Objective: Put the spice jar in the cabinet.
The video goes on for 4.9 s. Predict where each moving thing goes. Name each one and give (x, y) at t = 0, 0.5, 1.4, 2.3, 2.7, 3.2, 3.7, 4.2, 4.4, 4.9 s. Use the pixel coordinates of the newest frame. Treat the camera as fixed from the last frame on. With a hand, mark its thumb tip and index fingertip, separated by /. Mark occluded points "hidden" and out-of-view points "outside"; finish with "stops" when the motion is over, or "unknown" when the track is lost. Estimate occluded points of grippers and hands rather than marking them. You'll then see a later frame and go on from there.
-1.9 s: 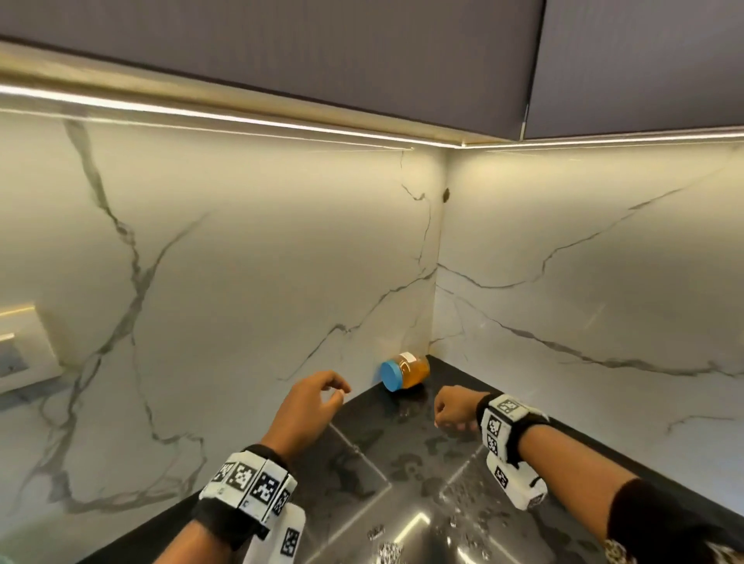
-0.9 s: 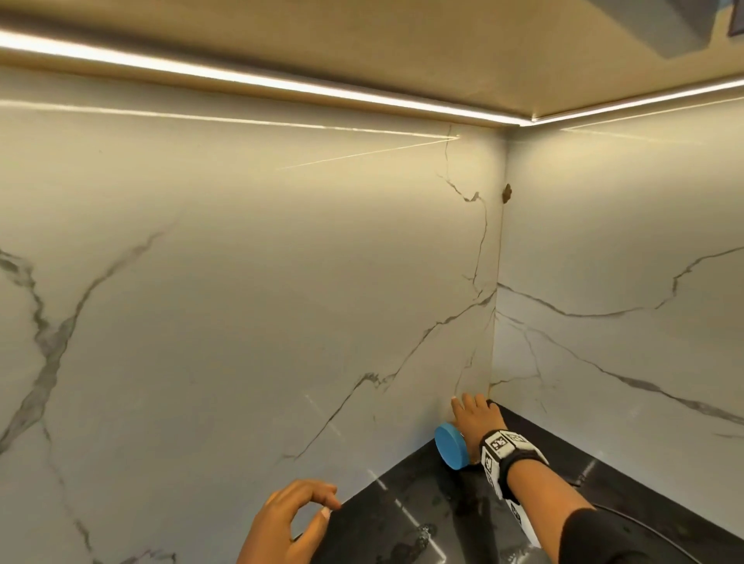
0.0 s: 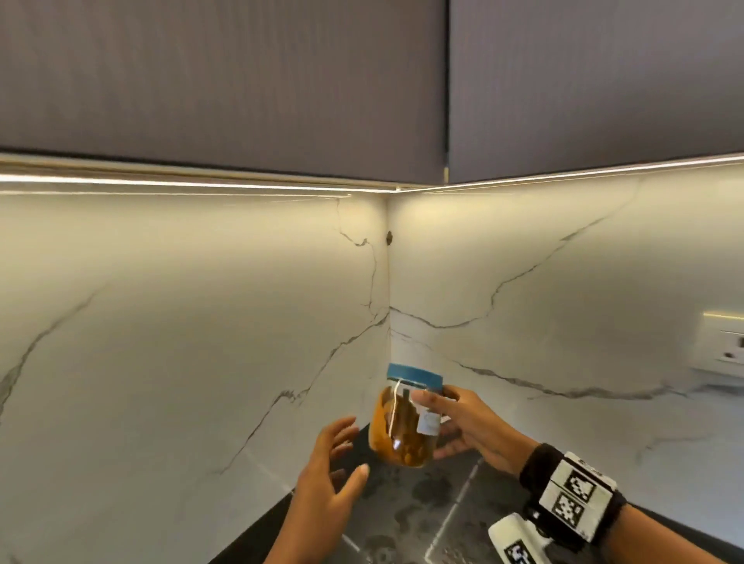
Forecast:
blue-lidded jar of orange spice: (406, 416) (574, 424) hidden outside outside outside stops
left hand: (369, 463)/(360, 427) (617, 502)/(524, 397) unknown
right hand: (416, 397)/(413, 387) (628, 411)/(607, 384) unknown

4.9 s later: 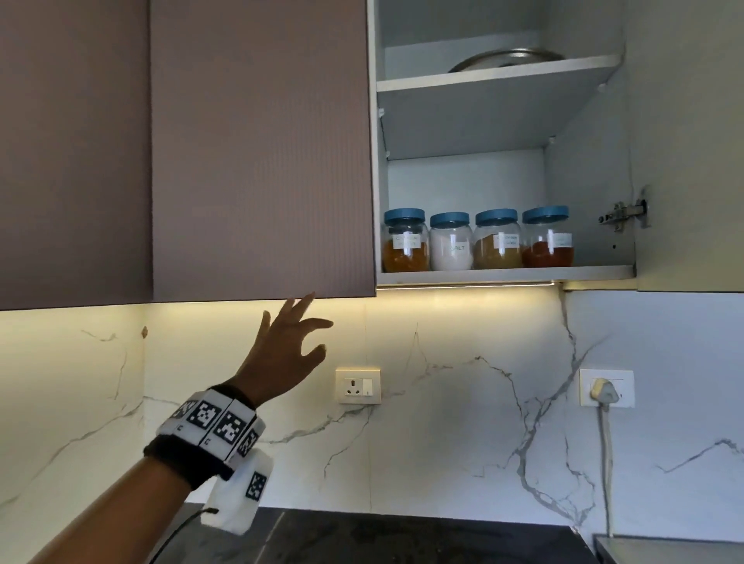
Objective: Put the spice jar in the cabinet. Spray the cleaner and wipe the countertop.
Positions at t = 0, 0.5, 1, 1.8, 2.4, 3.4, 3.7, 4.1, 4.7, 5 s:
grey-brown cabinet door with label: (643, 163) (593, 166) (523, 171) (508, 201) (442, 252) hidden hidden hidden hidden hidden

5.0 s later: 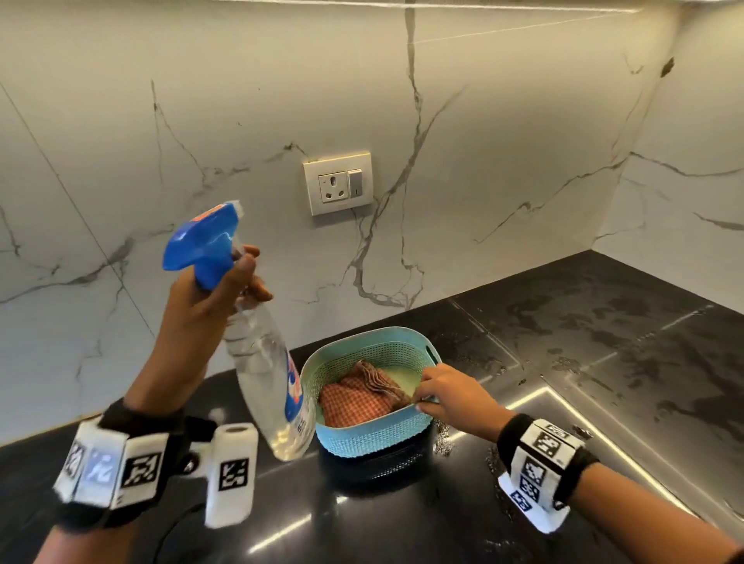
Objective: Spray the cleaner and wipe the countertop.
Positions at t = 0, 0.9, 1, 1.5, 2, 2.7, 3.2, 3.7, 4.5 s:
clear spray bottle with blue nozzle: (251, 337) (224, 394) (219, 395) (226, 400) (275, 415) (295, 504) (321, 492) (429, 463) outside
teal plastic basket: (372, 393) (345, 387) stops
red checkered cloth: (363, 395) (272, 377) (272, 377) (239, 362) (349, 347) outside outside outside outside
left hand: (253, 254)/(255, 258) (227, 333)/(238, 327) (219, 335)/(236, 326) (228, 337)/(236, 321) (275, 348)/(289, 327) (330, 421)/(323, 400) (357, 409)/(357, 398) (486, 403)/(469, 393) outside
right hand: (412, 402)/(409, 399) (334, 377)/(327, 365) (334, 381)/(326, 370) (318, 367)/(326, 360) (403, 296)/(415, 284) (395, 507)/(369, 480) (420, 534)/(410, 512) (577, 462)/(582, 437) outside

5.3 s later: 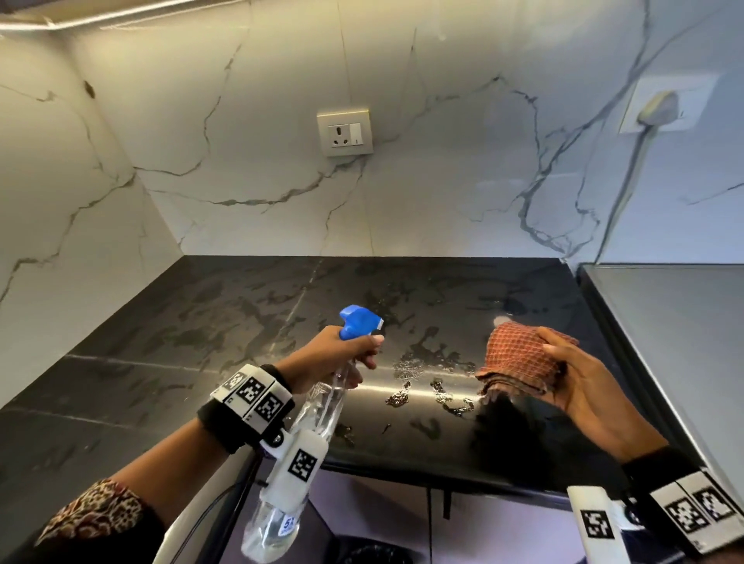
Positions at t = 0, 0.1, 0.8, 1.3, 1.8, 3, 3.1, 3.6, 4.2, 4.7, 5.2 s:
clear spray bottle with blue nozzle: (316, 424) (320, 411) (307, 362) (230, 375) (184, 385) (19, 475) (5, 487) outside outside outside outside
red checkered cloth: (521, 361) (523, 359) (470, 346) (408, 340) (366, 345) (289, 375) (282, 379) (256, 393) (257, 407) (271, 441) (321, 469)
left hand: (383, 337)/(377, 352) (384, 327)/(380, 339) (347, 280)/(341, 296) (256, 279)/(254, 298) (193, 280)/(193, 299) outside outside outside outside outside (78, 510)/(87, 526)
right hand: (542, 344)/(529, 328) (547, 343)/(533, 325) (488, 328)/(477, 312) (425, 320)/(414, 308) (379, 324)/(370, 313) (299, 353)/(291, 342) (290, 355)/(281, 346) (263, 368)/(252, 360) (264, 379)/(252, 373) (277, 412)/(263, 404) (327, 440)/(312, 425)

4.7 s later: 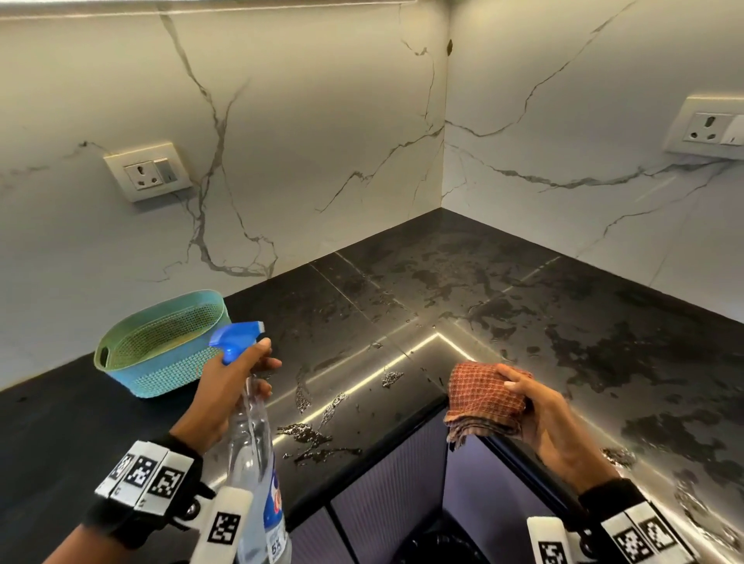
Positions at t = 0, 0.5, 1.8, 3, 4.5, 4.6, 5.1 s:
clear spray bottle with blue nozzle: (251, 448) (325, 457) (564, 548) (304, 379) (143, 311) (145, 313) (118, 332)
red checkered cloth: (485, 401) (524, 459) outside (485, 502) (358, 451) (356, 453) (381, 452)
left hand: (266, 337)/(269, 344) (364, 355)/(362, 368) (715, 499)/(688, 513) (333, 285)/(331, 299) (161, 267)/(142, 266) (164, 271)/(138, 268) (300, 397)/(307, 375)
right hand: (504, 382)/(490, 367) (546, 440)/(532, 416) outside (502, 485)/(496, 455) (369, 441)/(366, 414) (364, 441)/(364, 415) (401, 446)/(417, 388)

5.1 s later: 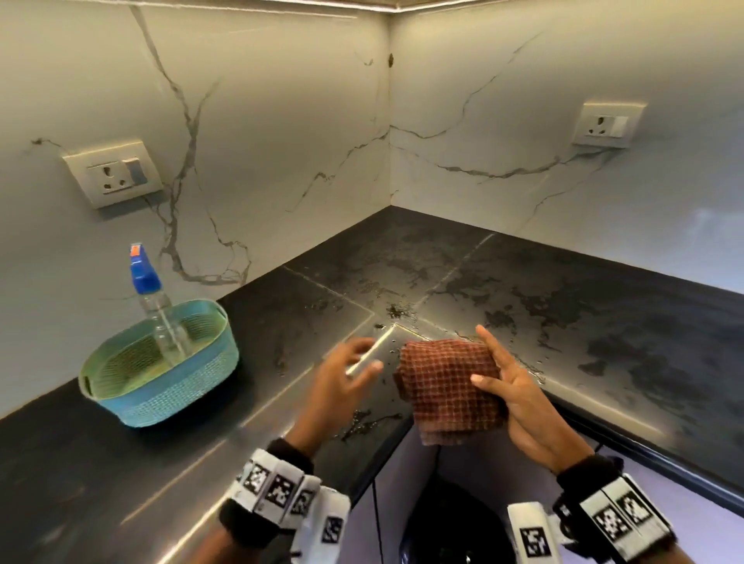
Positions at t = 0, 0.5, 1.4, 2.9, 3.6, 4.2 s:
red checkered cloth: (451, 388) (563, 408) (657, 402) (610, 367) (570, 334) (538, 348)
left hand: (371, 359)/(372, 338) (527, 395)/(539, 379) (607, 336)/(623, 342) (564, 345)/(567, 336) (556, 372)/(561, 375) (508, 363)/(517, 365)
right hand: (469, 378)/(469, 330) (585, 406)/(586, 374) (683, 390)/(694, 385) (672, 380)/(672, 379) (590, 326)/(567, 327) (508, 358)/(509, 337)

